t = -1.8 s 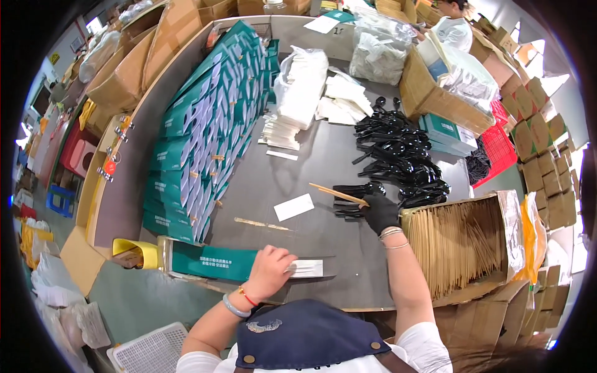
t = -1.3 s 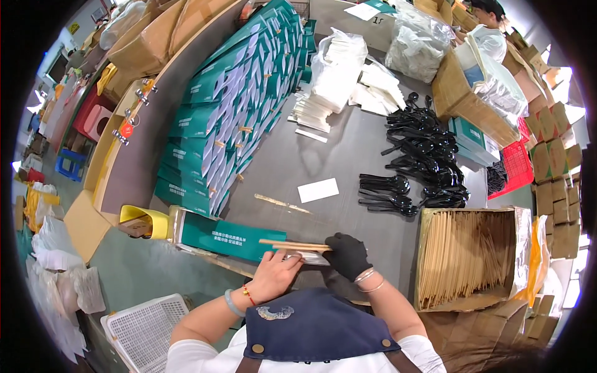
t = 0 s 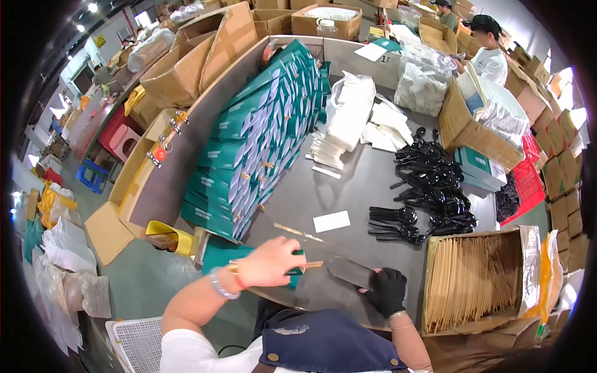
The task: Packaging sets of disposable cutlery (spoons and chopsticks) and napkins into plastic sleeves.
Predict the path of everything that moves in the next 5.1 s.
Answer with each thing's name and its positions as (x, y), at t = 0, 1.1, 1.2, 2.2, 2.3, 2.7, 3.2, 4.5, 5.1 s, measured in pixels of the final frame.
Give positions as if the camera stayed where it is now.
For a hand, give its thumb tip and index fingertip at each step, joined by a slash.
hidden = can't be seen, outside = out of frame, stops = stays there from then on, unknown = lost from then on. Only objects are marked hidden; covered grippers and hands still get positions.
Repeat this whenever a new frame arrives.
white folded napkin: (331, 221) (331, 221) (331, 221) (335, 217) (334, 220) (332, 275) (322, 276) hidden hidden
pair of wooden chopsticks: hidden hidden hidden (462, 257) (410, 228) (375, 221) (320, 270) hidden hidden
green paper cutlery sleeve: (224, 257) (224, 257) (224, 257) (224, 257) (224, 257) (224, 257) (254, 258) (251, 226) (237, 130)
flat metal insertion guide: (356, 275) (330, 280) (325, 279) (328, 281) (328, 281) (328, 281) (326, 283) (369, 277) (370, 280)
left hand: (289, 278)/(302, 267) (299, 277)/(282, 246) (300, 277)/(284, 246) (319, 227)/(315, 221) (319, 228)/(316, 220) (318, 278)/(321, 267) (301, 297)/(310, 282) (263, 243)/(270, 221) (237, 167)/(239, 140)
right hand: (362, 292)/(376, 273) (325, 295)/(333, 272) (316, 292)/(323, 269) (452, 278)/(453, 273) (425, 255)/(427, 249) (396, 232)/(396, 227) (342, 281)/(342, 270) (371, 292)/(385, 272) (348, 217)/(353, 201)

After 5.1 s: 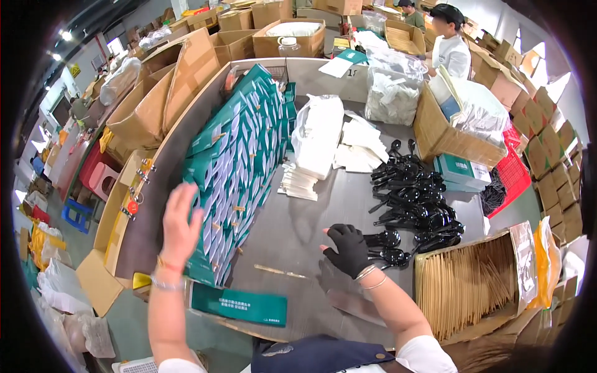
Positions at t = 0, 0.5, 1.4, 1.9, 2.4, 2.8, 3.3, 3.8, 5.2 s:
white printed paper labels: hidden hidden (363, 105) (321, 265) (300, 287) (300, 291) (299, 294) (282, 288) (153, 230)
left hand: (203, 218)/(200, 191) (295, 252)/(287, 228) (303, 260)/(289, 234) (307, 265)/(303, 236) (285, 290)/(285, 285) (284, 291)/(285, 285) (280, 293)/(286, 286) (271, 291)/(273, 281) (152, 234)/(150, 237)
right hand: (324, 249)/(327, 232) (358, 226)/(361, 213) (371, 122)/(371, 118) (357, 250)/(343, 249) (327, 283)/(326, 277) (325, 287)/(327, 278) (314, 292)/(314, 286) (294, 288)/(301, 287) (133, 202)/(132, 204)

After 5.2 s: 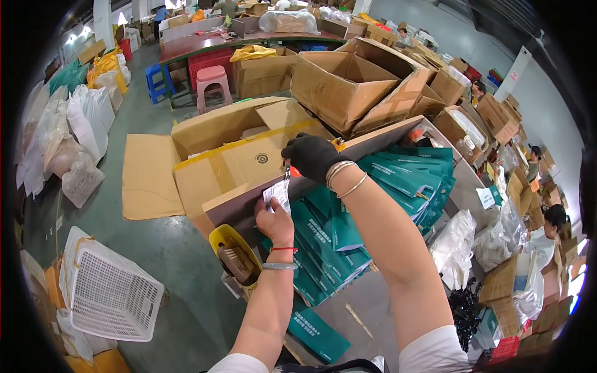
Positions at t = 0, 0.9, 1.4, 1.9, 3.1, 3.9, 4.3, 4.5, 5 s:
bundle of filled green sleeves: hidden hidden hidden hidden (336, 244) (333, 258) (327, 262) (328, 264) (327, 277)
left hand: (272, 198)/(264, 196) (323, 245)/(324, 222) (336, 241)/(330, 226) (340, 255)/(347, 235) (357, 235)/(374, 216) (346, 230)/(363, 211) (333, 237)/(342, 226) (333, 241)/(339, 233) (327, 255)/(355, 244)
right hand: (295, 161)/(289, 160) (377, 320)/(393, 306) (390, 274)/(399, 262) (361, 315)/(366, 307) (326, 263)/(325, 276) (331, 297)/(328, 303) (327, 285)/(327, 301) (327, 290)/(326, 305) (321, 311)/(315, 323)

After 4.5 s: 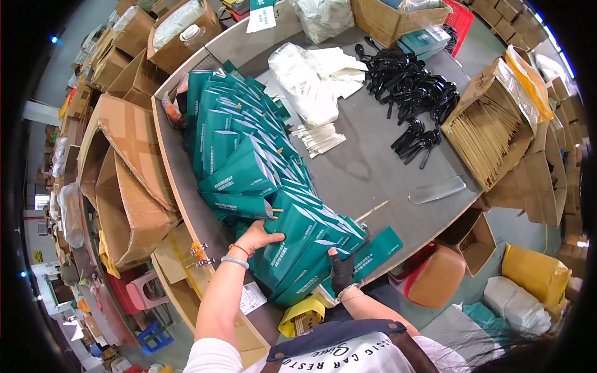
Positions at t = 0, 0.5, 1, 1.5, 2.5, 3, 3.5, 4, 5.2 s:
bundle of filled green sleeves: (304, 241) (316, 243) (320, 244) (325, 244) (319, 245) (327, 251) (336, 195) (380, 227) (366, 223)
left hand: (282, 240)/(274, 218) (296, 254)/(286, 212) (296, 249)/(293, 223) (302, 278)/(292, 223) (285, 232)/(294, 236) (323, 233)/(331, 223) (338, 208)/(343, 179) (365, 148)/(395, 148) (353, 154)/(389, 153)
right hand: (328, 250)/(343, 238) (348, 251)/(359, 242) (359, 264)/(362, 246) (336, 250)/(356, 237) (340, 256)/(354, 234) (352, 264)/(346, 240) (397, 244)/(388, 166) (406, 198)/(384, 186) (394, 186)/(368, 181)

